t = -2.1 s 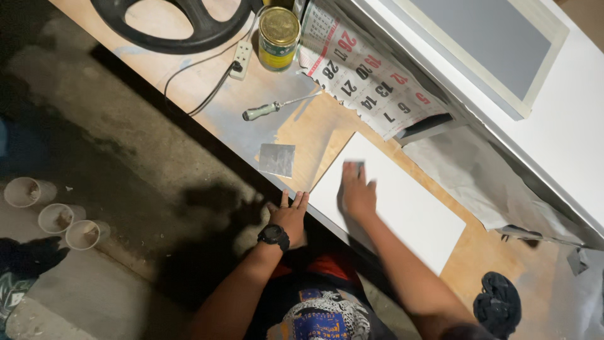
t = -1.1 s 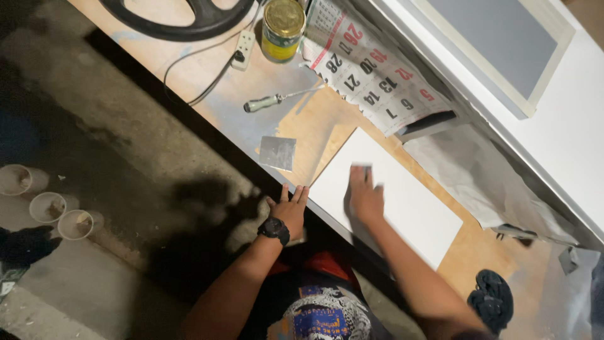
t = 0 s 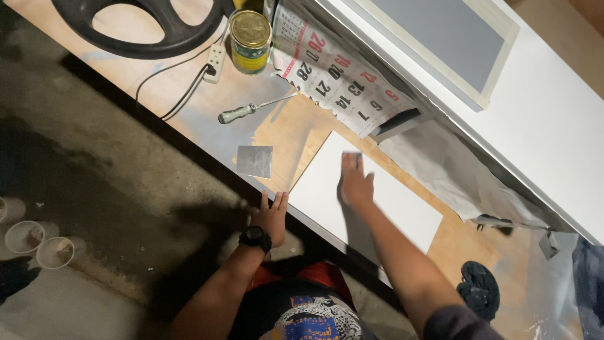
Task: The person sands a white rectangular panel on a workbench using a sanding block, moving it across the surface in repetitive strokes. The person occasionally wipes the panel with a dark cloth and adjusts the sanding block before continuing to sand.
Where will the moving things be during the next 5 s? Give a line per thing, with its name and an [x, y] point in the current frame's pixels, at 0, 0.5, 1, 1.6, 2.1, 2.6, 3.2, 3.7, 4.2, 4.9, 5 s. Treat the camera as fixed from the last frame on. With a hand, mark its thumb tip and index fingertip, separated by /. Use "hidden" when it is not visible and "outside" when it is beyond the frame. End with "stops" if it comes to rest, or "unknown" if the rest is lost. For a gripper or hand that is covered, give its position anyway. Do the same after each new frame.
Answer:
folded gray sandpaper: [353, 160] [364, 162] [366, 163] [366, 156] [342, 202] [376, 230] [383, 259] [340, 266] [329, 260] [313, 268] [312, 263]
dark wiping cloth: [479, 290] [479, 290] [479, 290] [479, 290] [479, 290] [479, 290] [475, 271] [414, 235] [389, 229] [289, 258] [302, 239]
left hand: [274, 227]/[285, 192] [276, 228]/[287, 193] [276, 227]/[286, 192] [285, 224]/[283, 189] [281, 218]/[286, 193] [369, 234]/[365, 233] [382, 262]/[376, 246] [340, 274]/[329, 255] [327, 270]/[320, 249] [312, 279]/[303, 256] [311, 272]/[302, 251]
right hand: [351, 176]/[346, 154] [364, 182]/[357, 156] [363, 183]/[360, 157] [363, 177]/[360, 149] [355, 218]/[349, 192] [391, 244]/[387, 231] [494, 270]/[491, 260] [405, 227]/[404, 222] [403, 218]/[398, 208] [301, 258]/[290, 248] [312, 245]/[306, 232]

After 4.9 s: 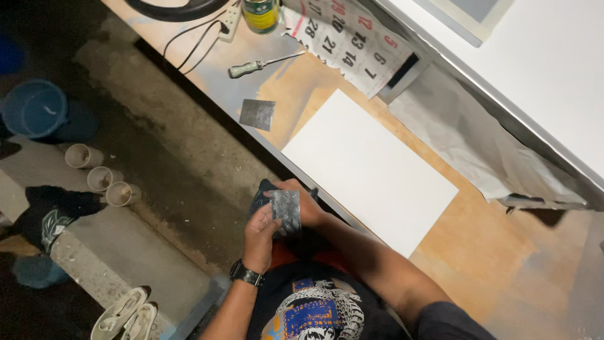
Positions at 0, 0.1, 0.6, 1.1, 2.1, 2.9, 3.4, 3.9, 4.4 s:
folded gray sandpaper: [286, 211] [285, 205] [285, 201] [264, 206] [262, 185] [411, 223] [451, 253] [481, 272] [452, 305]
dark wiping cloth: [263, 196] [277, 180] [375, 139] [283, 140] [286, 220] [493, 268] stops
left hand: [282, 219]/[278, 199] [282, 212]/[278, 194] [277, 207]/[281, 194] [258, 212]/[256, 197] [254, 191]/[254, 175] [401, 219]/[403, 218] [450, 247]/[454, 246] [501, 278]/[510, 271] [421, 240]/[424, 231]
right hand: [273, 198]/[266, 189] [286, 188]/[281, 175] [360, 143]/[381, 128] [292, 148]/[278, 134] [272, 202]/[265, 193] [473, 260]/[492, 259] [443, 267]/[437, 259] [473, 294]/[475, 284] [441, 321]/[449, 314]

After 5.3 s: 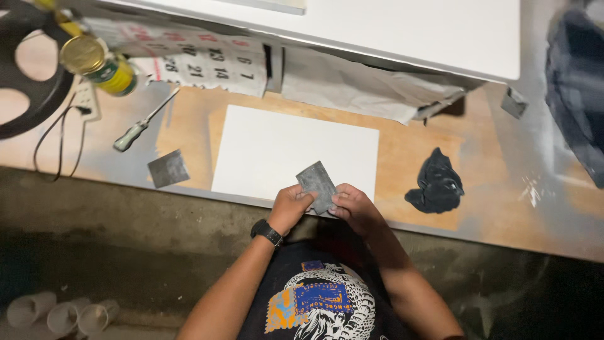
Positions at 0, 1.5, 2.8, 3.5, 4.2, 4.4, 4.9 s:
folded gray sandpaper: [318, 187] [309, 174] [290, 183] [285, 190] [301, 141] [318, 157] [251, 112]
left hand: [316, 195]/[318, 199] [294, 186]/[301, 180] [270, 199]/[272, 193] [284, 185]/[281, 183] [277, 191]/[244, 178] [277, 194]/[241, 178] [265, 184]/[223, 168]
right hand: [330, 203]/[332, 195] [307, 175]/[303, 158] [286, 186]/[285, 175] [282, 181]/[275, 183] [297, 158]/[292, 144] [316, 174]/[310, 159] [251, 129]/[245, 117]

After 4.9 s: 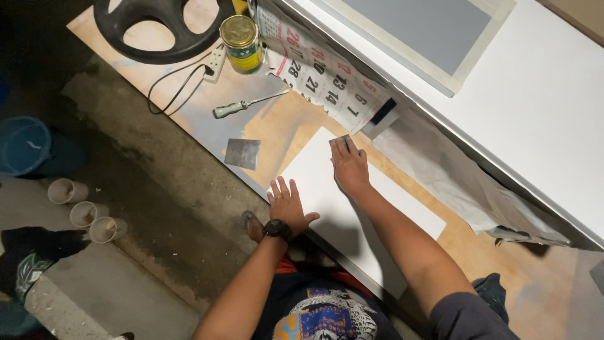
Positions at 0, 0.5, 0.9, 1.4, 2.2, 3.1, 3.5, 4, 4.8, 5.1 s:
folded gray sandpaper: [341, 145] [386, 185] [343, 144] [366, 174] [358, 178] [333, 143] [344, 213] [328, 153] [323, 201] [314, 157]
left hand: [320, 216]/[291, 181] [316, 211]/[295, 176] [322, 223]/[295, 178] [322, 222]/[295, 178] [322, 219]/[295, 177] [322, 220]/[293, 178] [321, 218]/[293, 177] [322, 219]/[293, 178] [311, 218]/[291, 179] [302, 217]/[279, 182]
right hand: [333, 160]/[333, 146] [378, 198]/[376, 183] [338, 158]/[335, 144] [358, 189]/[356, 174] [352, 196]/[350, 178] [326, 160]/[325, 144] [343, 226]/[336, 209] [324, 169]/[321, 152] [323, 215]/[315, 196] [308, 173]/[307, 156]

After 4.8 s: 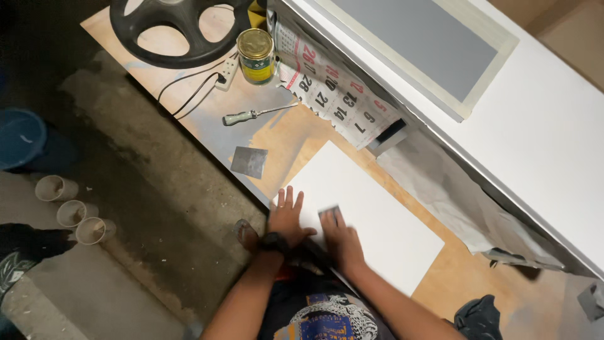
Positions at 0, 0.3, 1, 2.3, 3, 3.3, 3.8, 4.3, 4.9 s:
folded gray sandpaper: [330, 215] [324, 171] [320, 176] [307, 169] [306, 206] [310, 214] [303, 211] [301, 212] [287, 188]
left hand: [318, 232]/[300, 191] [310, 229]/[287, 193] [301, 232]/[286, 194] [274, 229]/[279, 195] [270, 229]/[273, 190] [271, 228]/[272, 189] stops
right hand: [330, 228]/[323, 209] [317, 186]/[316, 169] [315, 191]/[312, 174] [299, 185]/[301, 168] [302, 224]/[298, 202] [307, 228]/[301, 208] [303, 228]/[294, 207] [302, 228]/[290, 208] [293, 212]/[277, 194]

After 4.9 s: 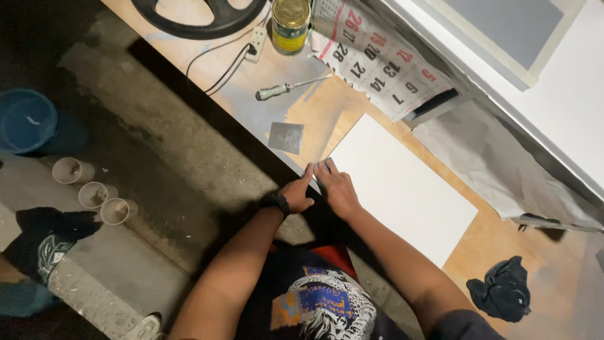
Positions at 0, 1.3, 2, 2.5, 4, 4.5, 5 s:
folded gray sandpaper: [325, 167] [325, 171] [341, 192] [341, 192] [329, 179] [328, 174] [328, 170]
right hand: [332, 191]/[316, 174] [329, 192]/[315, 174] [348, 207]/[330, 192] [348, 209]/[330, 193] [336, 199]/[319, 183] [333, 194]/[318, 177] [333, 192]/[318, 174]

